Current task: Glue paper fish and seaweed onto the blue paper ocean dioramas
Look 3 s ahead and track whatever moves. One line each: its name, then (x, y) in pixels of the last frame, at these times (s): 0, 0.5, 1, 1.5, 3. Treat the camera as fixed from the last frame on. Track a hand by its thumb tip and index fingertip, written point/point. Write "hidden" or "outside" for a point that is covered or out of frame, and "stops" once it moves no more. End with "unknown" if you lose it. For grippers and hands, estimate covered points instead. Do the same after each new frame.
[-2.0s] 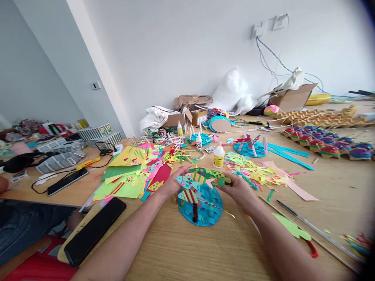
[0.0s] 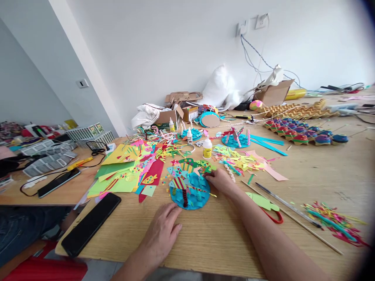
left hand: (177, 223)/(184, 210) (178, 223)/(184, 208) (175, 224)/(180, 206) (165, 208)/(171, 197) (152, 199)/(154, 203)
right hand: (207, 177)/(204, 178) (205, 176)/(209, 183) (209, 181)/(206, 180) (208, 193)/(201, 189) (225, 216)/(216, 209)

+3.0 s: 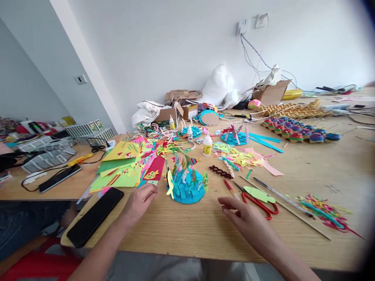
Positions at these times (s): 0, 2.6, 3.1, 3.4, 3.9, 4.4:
left hand: (155, 193)/(157, 196) (136, 168)/(141, 166) (146, 170)/(149, 170) (152, 178)/(154, 175) (151, 178)/(152, 173) (152, 169)/(149, 172)
right hand: (225, 208)/(216, 201) (217, 224)/(209, 223) (205, 222)/(199, 225) (206, 225)/(200, 228) (208, 224)/(202, 231) (204, 222)/(199, 217)

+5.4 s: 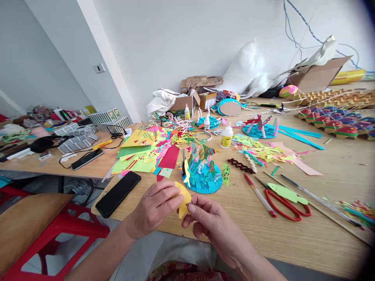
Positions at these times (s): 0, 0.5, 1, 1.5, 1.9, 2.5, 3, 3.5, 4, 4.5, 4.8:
yellow paper fish: (183, 199) (181, 204) (178, 203) (157, 153) (171, 156) stops
left hand: (172, 204)/(184, 199) (163, 193)/(173, 190) (177, 194)/(177, 190) (156, 149)/(156, 146) (169, 149)/(169, 149) (174, 145)/(177, 144) (176, 145)/(181, 145) (174, 151)/(176, 149) (173, 171)/(180, 171) stops
right hand: (188, 203)/(186, 210) (184, 206)/(186, 212) (180, 208)/(181, 212) (194, 227)/(191, 234) (198, 227)/(194, 232) (199, 229)/(194, 232) (199, 229)/(194, 233) (248, 180)/(240, 180) (208, 149)/(204, 147) (202, 148)/(201, 149) (204, 145)/(200, 144)

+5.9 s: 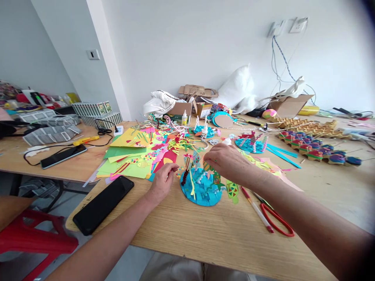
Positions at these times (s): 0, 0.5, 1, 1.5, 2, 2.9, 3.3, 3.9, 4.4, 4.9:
left hand: (172, 172)/(179, 169) (172, 170)/(178, 168) (187, 159)/(198, 160) (190, 157)/(201, 161) (187, 157)/(197, 160) (186, 161)/(195, 153) (186, 167)/(192, 151) (185, 161)/(199, 162) stops
right hand: (208, 159)/(205, 163) (207, 163)/(204, 168) (207, 169)/(204, 172) (208, 179)/(204, 180) (208, 189)/(202, 186) (202, 165)/(195, 168) (195, 162)/(189, 164) (201, 157)/(191, 154) (206, 157)/(199, 154) (194, 157)/(192, 157)

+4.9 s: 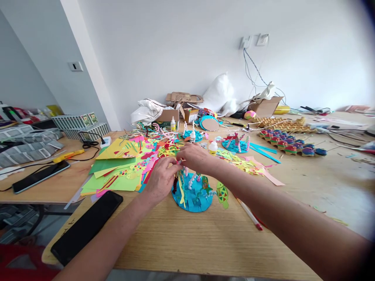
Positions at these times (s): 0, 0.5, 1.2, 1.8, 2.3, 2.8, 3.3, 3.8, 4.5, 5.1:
left hand: (173, 170)/(184, 169) (174, 166)/(184, 165) (174, 166)/(184, 165) (172, 168)/(179, 168) (173, 166)/(184, 162) (154, 171)/(168, 162) (190, 233)/(211, 228) (198, 222)/(218, 211) (224, 182)/(225, 183) (215, 183)/(213, 184)
right hand: (182, 163)/(180, 163) (182, 158)/(177, 158) (189, 164)/(185, 167) (194, 162)/(190, 164) (189, 158)/(184, 158) unknown

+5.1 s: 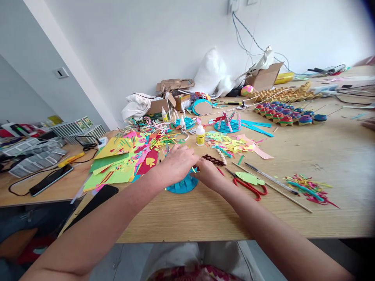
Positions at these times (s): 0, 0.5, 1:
left hand: (193, 165)/(193, 166) (191, 165)/(191, 167) (186, 164)/(190, 166)

